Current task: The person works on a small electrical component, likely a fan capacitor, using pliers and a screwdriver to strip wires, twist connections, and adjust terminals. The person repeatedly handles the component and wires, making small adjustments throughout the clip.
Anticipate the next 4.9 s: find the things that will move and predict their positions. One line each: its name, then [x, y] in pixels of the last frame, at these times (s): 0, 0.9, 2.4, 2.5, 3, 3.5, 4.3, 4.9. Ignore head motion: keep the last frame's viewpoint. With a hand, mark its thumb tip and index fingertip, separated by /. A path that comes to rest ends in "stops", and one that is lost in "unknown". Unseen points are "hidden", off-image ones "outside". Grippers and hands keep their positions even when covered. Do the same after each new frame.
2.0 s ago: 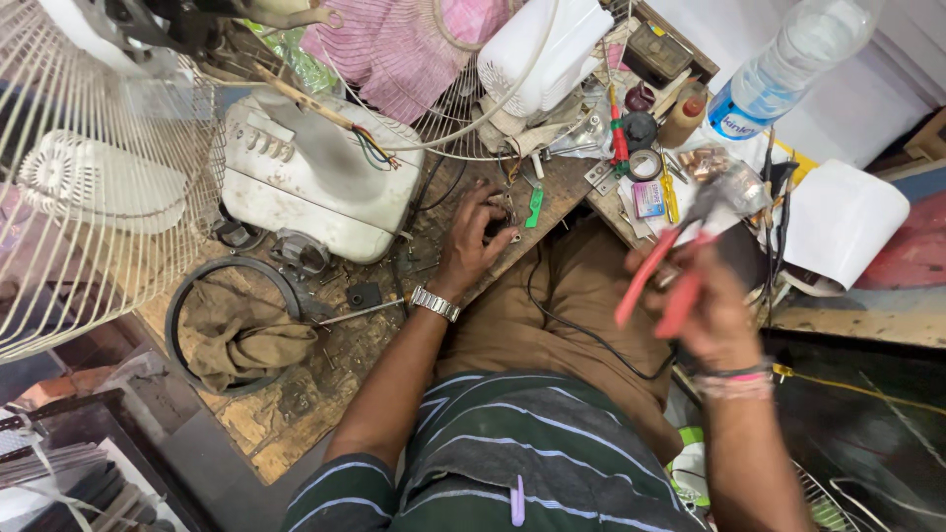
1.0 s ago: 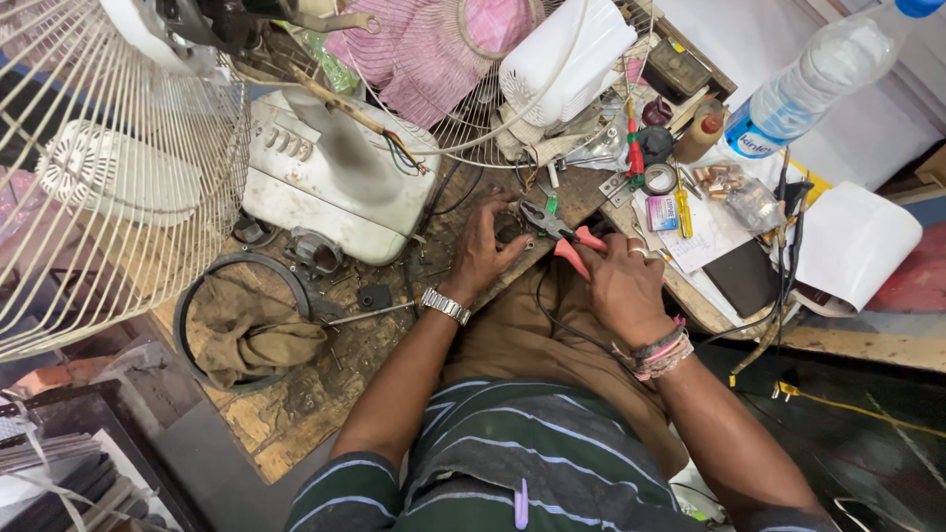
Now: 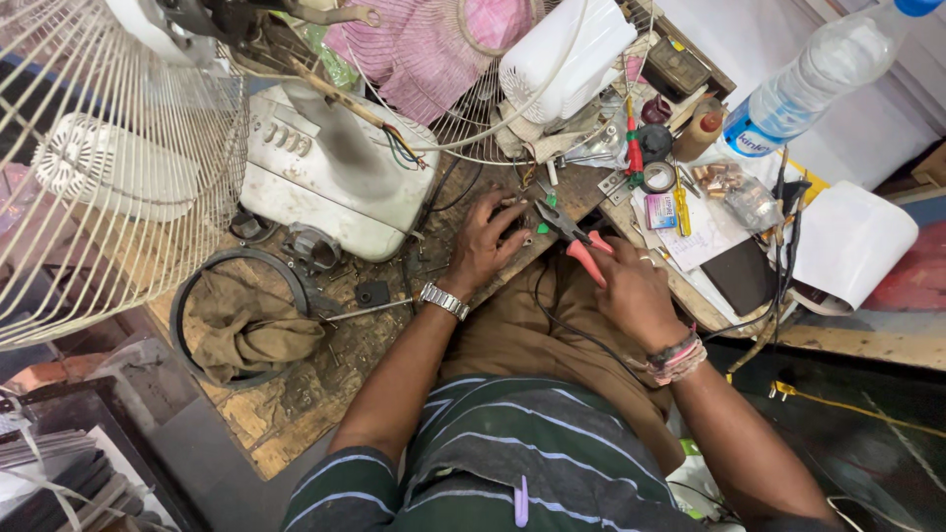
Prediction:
red-handled pliers: [575, 238] [567, 238] [562, 253] [561, 253] [671, 234] [710, 256] [716, 246] [716, 246]
left hand: [528, 234]/[523, 202] [527, 235]/[499, 237] [530, 237]/[514, 198] [529, 238]/[515, 192] [527, 239]/[505, 234] [518, 240]/[513, 211] [523, 235]/[507, 211] [526, 234]/[506, 215]
right hand: [603, 291]/[588, 246] [592, 272]/[581, 257] [592, 303]/[576, 258] [592, 302]/[574, 260] [670, 284]/[680, 247] [700, 302]/[716, 265] [509, 191]/[517, 194] [525, 171]/[520, 183]

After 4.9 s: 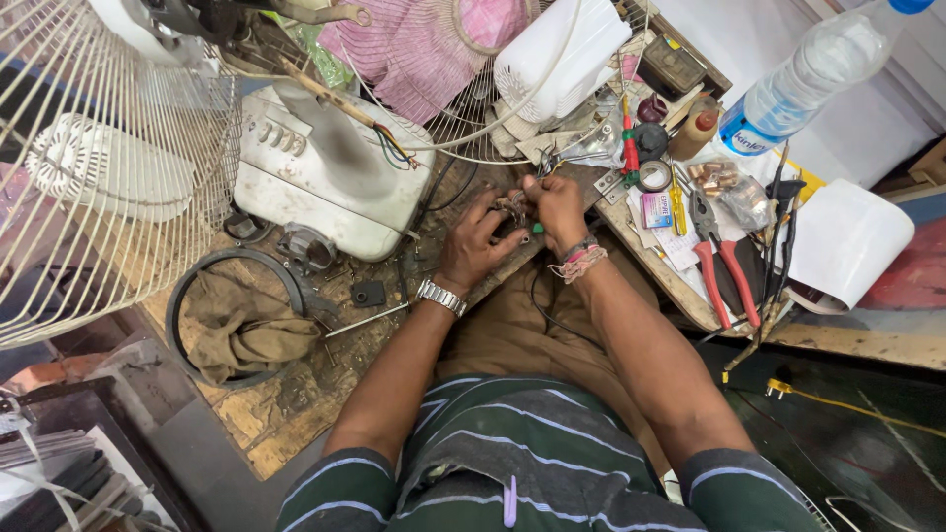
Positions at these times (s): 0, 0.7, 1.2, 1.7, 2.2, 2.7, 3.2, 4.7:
green-handled blade cutter: [537, 226] [537, 226] [537, 226] [537, 226] [537, 226] [537, 226] hidden [562, 261]
left hand: [523, 233]/[503, 215] [526, 229]/[500, 196] [528, 214]/[506, 188] [529, 216]/[513, 190] [526, 213]/[512, 196] [504, 203]/[507, 193] stops
right hand: [522, 170]/[517, 183] [507, 179]/[503, 191] [520, 178]/[510, 194] [529, 176]/[515, 190] [539, 198]/[542, 184] [554, 202]/[566, 191] [556, 199]/[558, 186] [552, 229]/[549, 227]

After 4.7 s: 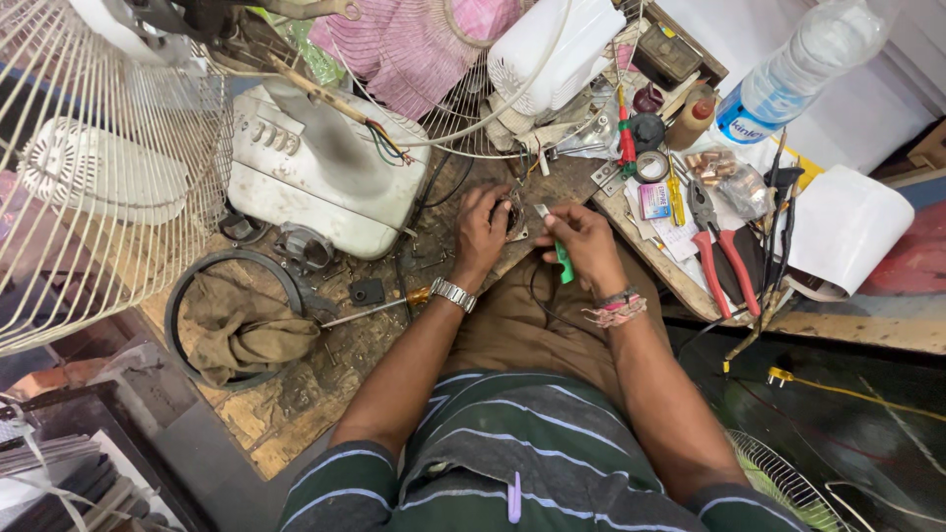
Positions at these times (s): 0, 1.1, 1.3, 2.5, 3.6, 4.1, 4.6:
green-handled blade cutter: [560, 254] [542, 252] [538, 254] [552, 255] [572, 246] hidden hidden
right hand: [550, 222]/[547, 220] [527, 209]/[529, 217] [526, 210]/[527, 217] [528, 204]/[531, 213] [548, 189]/[552, 195] [520, 204]/[524, 194] [521, 191]/[527, 191]

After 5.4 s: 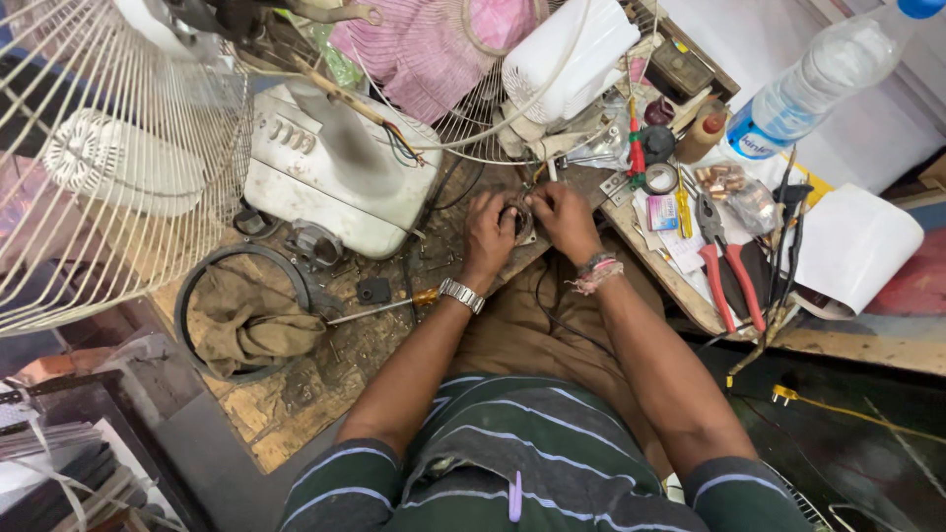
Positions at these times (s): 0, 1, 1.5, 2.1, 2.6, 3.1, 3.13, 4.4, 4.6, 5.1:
green-handled blade cutter: hidden hidden [561, 237] [575, 200] [574, 221] [572, 241] [572, 241] [553, 259] stops
right hand: [529, 199]/[537, 199] [529, 198]/[532, 194] [559, 200]/[565, 182] [572, 209]/[580, 182] [564, 208]/[571, 182] [562, 208]/[570, 189] [563, 208]/[570, 189] [541, 221]/[541, 219] [538, 217]/[535, 215] [531, 215]/[533, 216]

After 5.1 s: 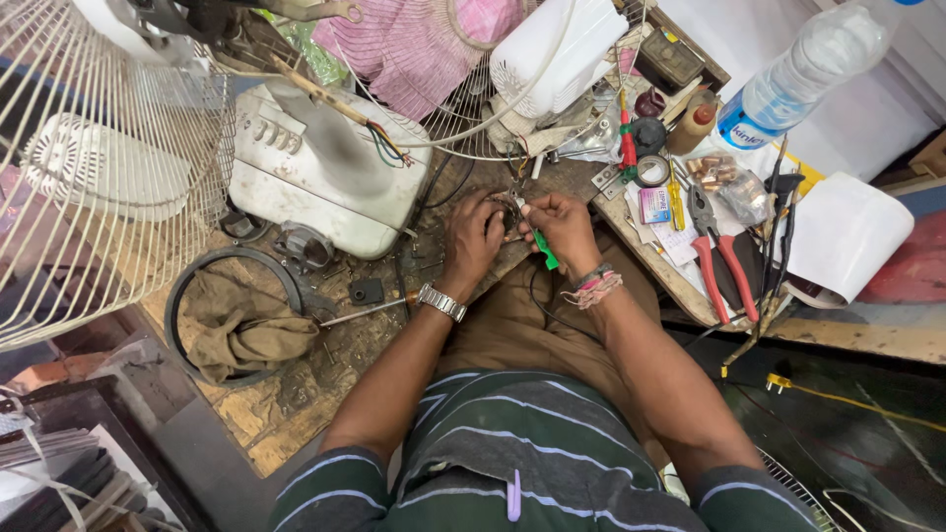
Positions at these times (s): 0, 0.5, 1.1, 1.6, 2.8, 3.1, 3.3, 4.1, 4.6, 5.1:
green-handled blade cutter: [544, 247] [542, 254] [539, 243] [546, 234] [559, 218] stops
right hand: [524, 209]/[526, 210] [524, 208]/[526, 210] [524, 204]/[524, 207] [533, 189]/[531, 192] [516, 192]/[519, 199] [519, 191]/[524, 189] [518, 190]/[524, 188] [536, 187]/[535, 176] [550, 178]/[545, 178] [555, 226]/[561, 213]

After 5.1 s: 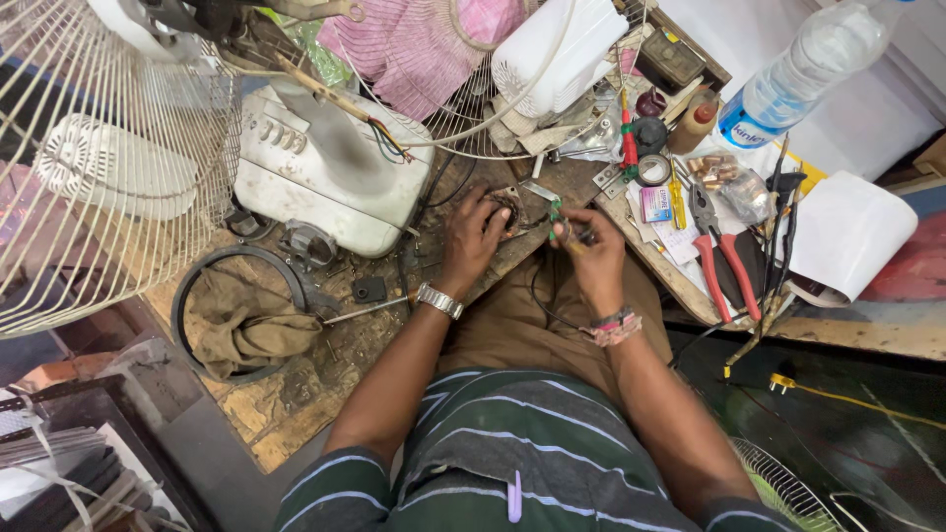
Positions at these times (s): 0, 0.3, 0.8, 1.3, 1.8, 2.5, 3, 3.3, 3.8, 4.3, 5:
left hand: [505, 212]/[498, 208] [515, 242]/[492, 177] [516, 236]/[486, 181] [521, 231]/[506, 183] [520, 227]/[517, 201] [511, 226]/[482, 177] [519, 227]/[486, 186] [520, 232]/[491, 193] [518, 236]/[498, 195] [525, 234]/[504, 192] [507, 238]/[488, 193]
right hand: [557, 226]/[563, 213] [551, 253]/[560, 233] [539, 280]/[555, 244] [546, 283]/[557, 248] [541, 284]/[549, 247] [536, 287]/[540, 251] [515, 329]/[515, 276] [544, 271]/[545, 272] [522, 223]/[523, 208] [517, 216]/[529, 212] [532, 216]/[541, 200]

